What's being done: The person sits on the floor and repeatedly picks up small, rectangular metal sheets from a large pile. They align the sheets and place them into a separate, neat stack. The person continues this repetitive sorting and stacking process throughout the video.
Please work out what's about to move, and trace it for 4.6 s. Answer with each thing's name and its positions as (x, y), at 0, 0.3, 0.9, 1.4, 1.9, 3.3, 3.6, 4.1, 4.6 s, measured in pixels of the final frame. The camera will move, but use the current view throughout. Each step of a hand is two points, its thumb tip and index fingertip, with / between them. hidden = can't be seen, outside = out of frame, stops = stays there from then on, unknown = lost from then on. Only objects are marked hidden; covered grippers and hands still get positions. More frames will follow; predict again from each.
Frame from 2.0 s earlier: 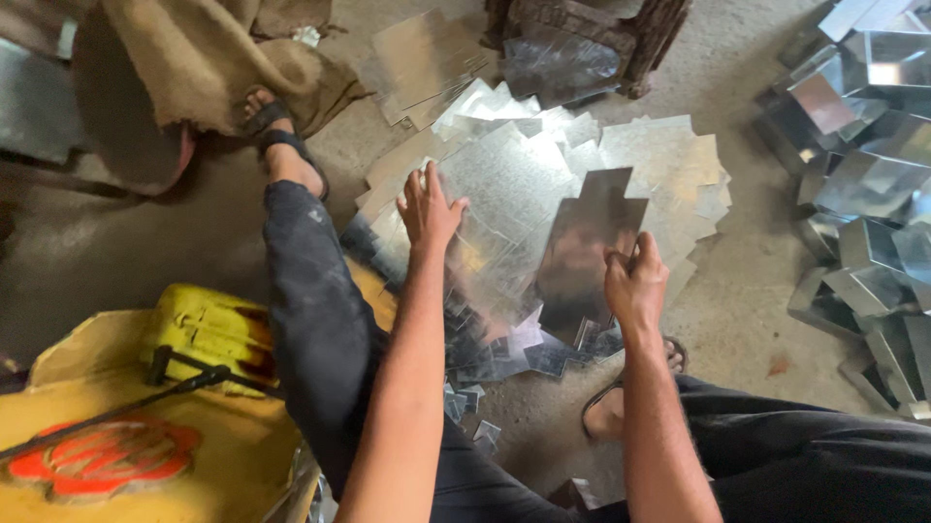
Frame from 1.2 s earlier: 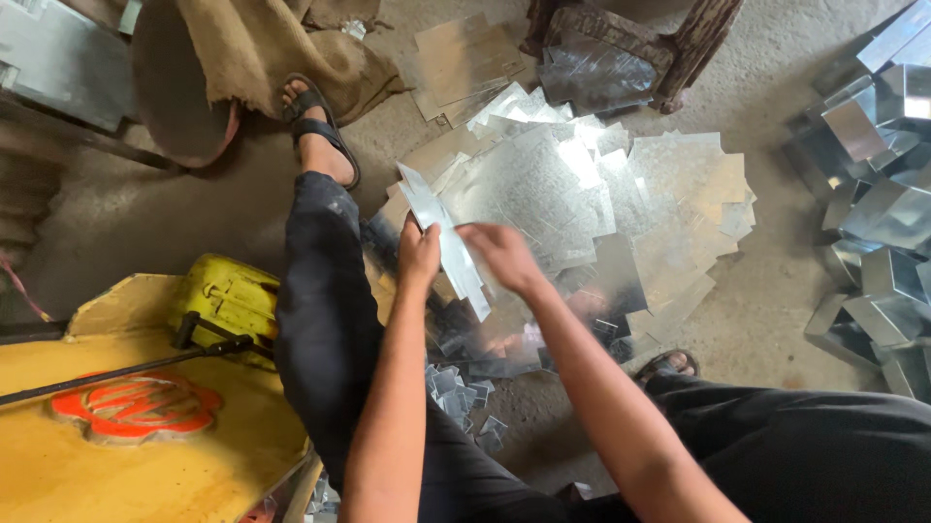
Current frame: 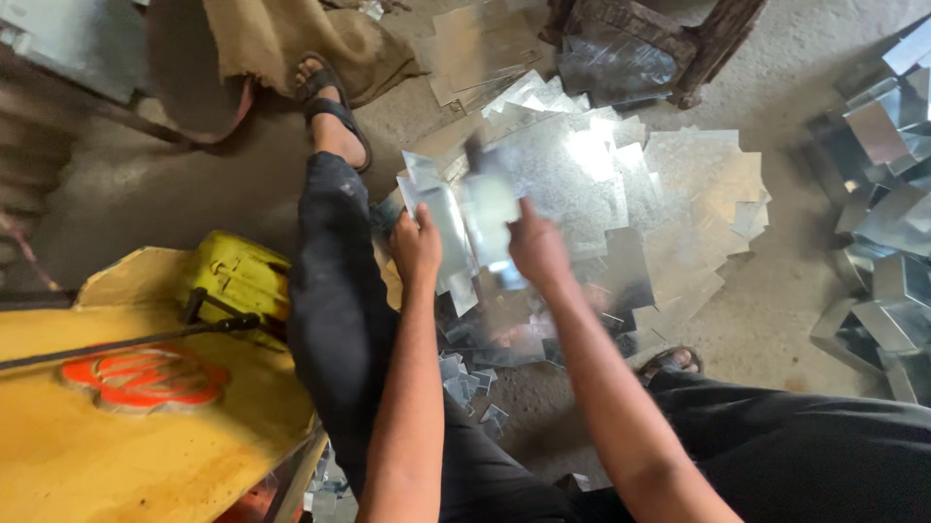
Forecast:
stack of notched metal sheets: (441, 235) (437, 230) (437, 233) (448, 234) (459, 237) stops
notched metal sheet: hidden hidden (553, 154) (506, 211) hidden hidden hidden hidden hidden
notched metal sheet: hidden hidden hidden hidden hidden hidden hidden (561, 193) (558, 168)
left hand: (424, 203)/(419, 207) (426, 212)/(413, 204) (425, 218)/(414, 201) (434, 216)/(409, 173) (449, 213)/(418, 170) (451, 223)/(431, 176) (443, 224)/(420, 177) (446, 223)/(426, 175) (444, 215)/(430, 166)
right hand: (508, 226)/(518, 203) (528, 165)/(559, 129) (567, 164)/(594, 76) (527, 192)/(550, 168) (615, 205)/(652, 190) (540, 200)/(543, 158) (545, 210)/(554, 166) (589, 212)/(631, 189) (617, 210)/(617, 196)

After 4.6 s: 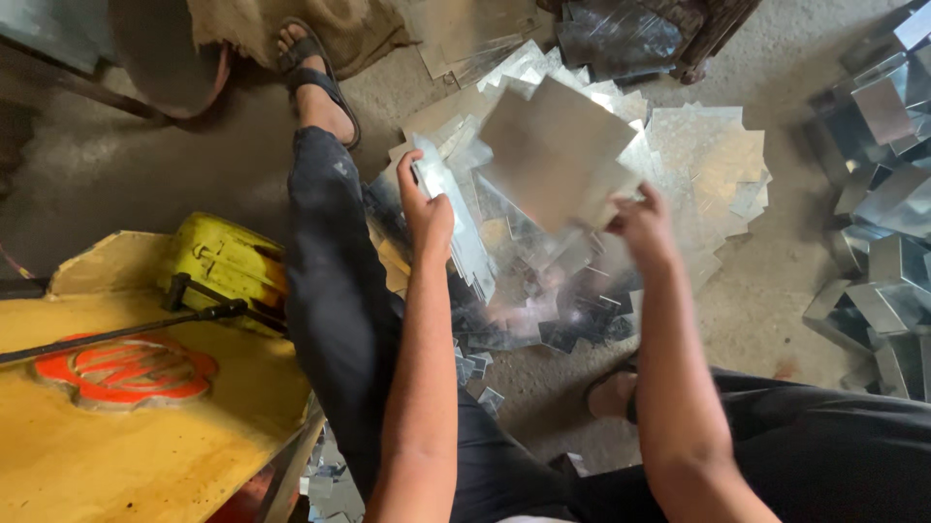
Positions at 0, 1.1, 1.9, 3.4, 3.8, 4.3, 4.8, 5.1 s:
stack of notched metal sheets: (458, 222) (456, 218) (460, 229) (477, 227) (478, 225) (478, 229) (486, 219) (503, 216)
notched metal sheet: hidden hidden hidden (581, 201) (607, 199) hidden hidden hidden
left hand: (438, 205)/(422, 153) (435, 194)/(420, 154) (455, 185)/(421, 157) (455, 211)/(441, 164) (456, 212)/(443, 164) (463, 184)/(442, 161) (466, 198)/(445, 173) (505, 175)/(476, 151)
right hand: (616, 198)/(616, 183) (605, 172)/(611, 176) (533, 241)/(531, 219) (655, 208)/(656, 211) (659, 188)/(669, 182) (495, 153)/(494, 170) (573, 229)/(568, 226) (518, 265)/(512, 216)

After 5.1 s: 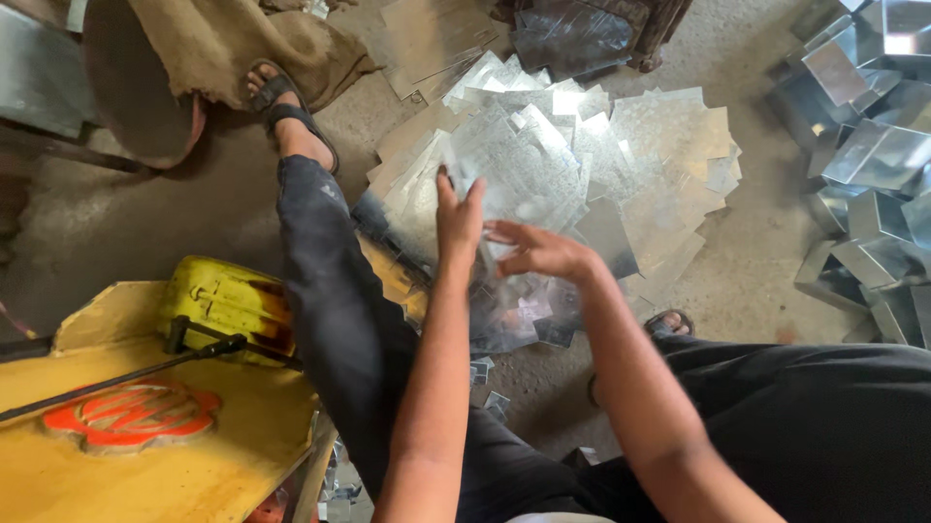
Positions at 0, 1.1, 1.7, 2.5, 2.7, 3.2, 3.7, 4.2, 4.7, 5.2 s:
stack of notched metal sheets: (477, 221) (529, 207) (622, 203) (552, 180) (531, 189) (537, 189) (538, 190) (531, 194) (535, 203) (537, 189)
left hand: (473, 181)/(444, 161) (492, 184)/(474, 157) (475, 143)/(426, 89) (518, 155)/(489, 144) (536, 146)/(511, 117) (552, 175)/(533, 124) (550, 180)/(533, 129) (543, 169)/(531, 121) (549, 171)/(543, 125) (546, 168)/(527, 144)
right hand: (494, 267)/(485, 220) (547, 211)/(566, 192) (645, 209)/(652, 197) (557, 191)/(577, 180) (544, 179)/(554, 177) (585, 97)/(560, 96) (571, 101)/(537, 104) (534, 330)/(516, 322) (520, 300)/(507, 286) (559, 261)/(544, 269)

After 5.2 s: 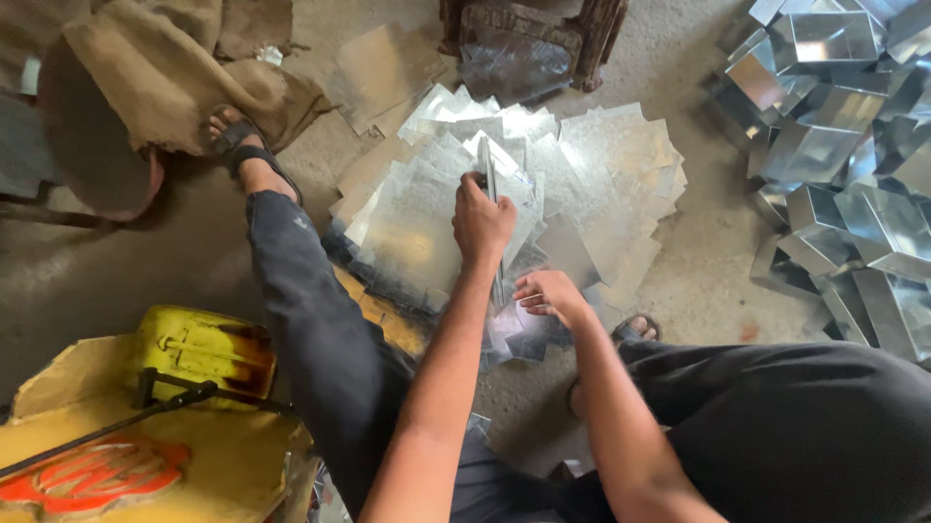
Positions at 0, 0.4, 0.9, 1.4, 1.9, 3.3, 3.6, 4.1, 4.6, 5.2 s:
stack of notched metal sheets: (493, 218) (489, 231) (493, 198) (754, 142) (708, 321) (684, 358) (686, 364) hidden hidden (707, 293)
left hand: (500, 197)/(478, 176) (492, 194)/(478, 187) (449, 178)/(443, 161) (663, 133)/(652, 103) (685, 298)/(668, 291) (661, 378)/(654, 360) (657, 381)/(651, 364) (527, 219)/(518, 210) (515, 274)/(466, 215) (487, 223)/(455, 193)
right hand: (528, 283)/(515, 292) (503, 273)/(491, 288) (574, 234)/(548, 251) (865, 91)/(835, 114) (770, 327)/(763, 323) (709, 365)/(738, 358) (711, 368)/(740, 360) (801, 175)/(804, 164) (506, 182)/(501, 161) (510, 243)/(519, 238)

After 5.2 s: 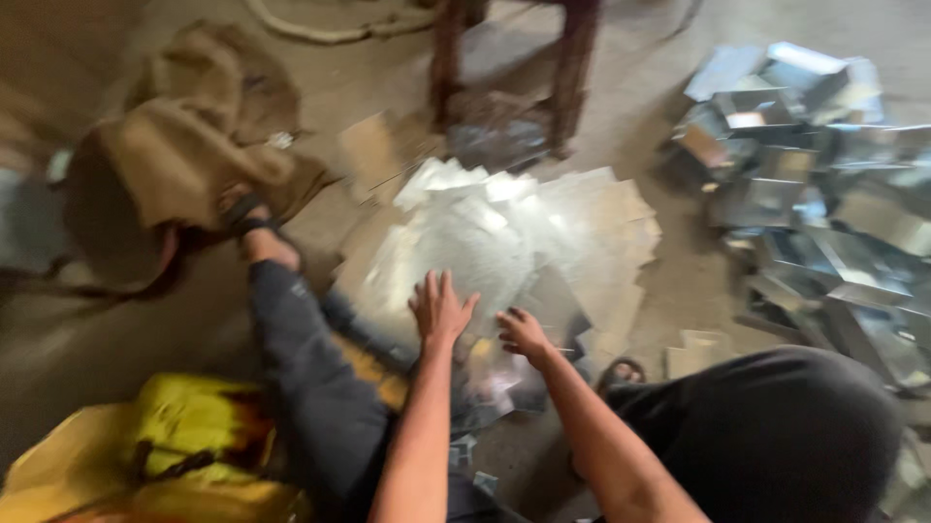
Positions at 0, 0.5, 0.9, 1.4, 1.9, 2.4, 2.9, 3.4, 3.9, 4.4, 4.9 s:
stack of notched metal sheets: hidden (470, 275) (471, 289) (482, 304) (491, 317) (485, 315) (475, 311) (496, 318) (495, 280) (457, 288) (456, 286)
left hand: (475, 297)/(443, 270) (439, 263)/(389, 241) (436, 262)/(396, 247) (456, 277)/(418, 269) (470, 290)/(430, 267) (444, 278)/(409, 256) (445, 281)/(412, 263) (464, 294)/(431, 284) (462, 281)/(456, 298) (436, 275)/(437, 267) (437, 268)/(426, 261)
right hand: (499, 314)/(509, 309) (486, 322)/(502, 318) (486, 326)/(506, 321) (511, 313)/(522, 314) (500, 331)/(485, 334) (504, 334)/(492, 331) (490, 329)/(497, 324) (518, 332)/(521, 330) (506, 275)/(532, 287) (441, 272)/(458, 273) (451, 293)/(458, 276)

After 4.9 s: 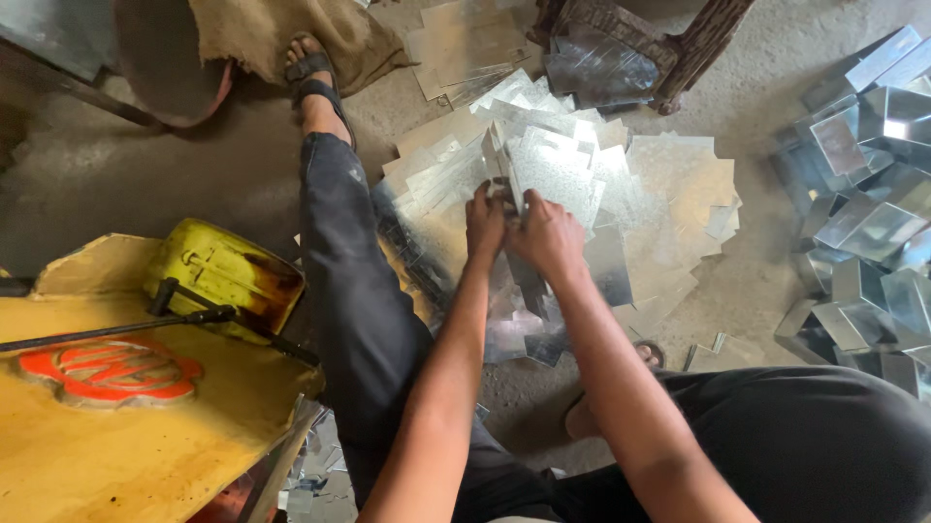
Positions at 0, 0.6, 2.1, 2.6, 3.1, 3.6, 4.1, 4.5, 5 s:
stack of notched metal sheets: (514, 218) (499, 218) (501, 224) (516, 226) (512, 237) (511, 224) (524, 218) stops
left hand: (498, 193)/(486, 183) (473, 127)/(484, 133) (471, 125)/(496, 143) (490, 147)/(489, 142) (521, 191)/(498, 155) stops
right hand: (517, 223)/(528, 207) (512, 226)/(519, 211) (541, 310)/(528, 307) (520, 255)/(528, 215) (517, 260)/(522, 221) (522, 255)/(526, 219) (529, 243)/(529, 213) (515, 261)/(525, 213) (520, 256)/(530, 211)

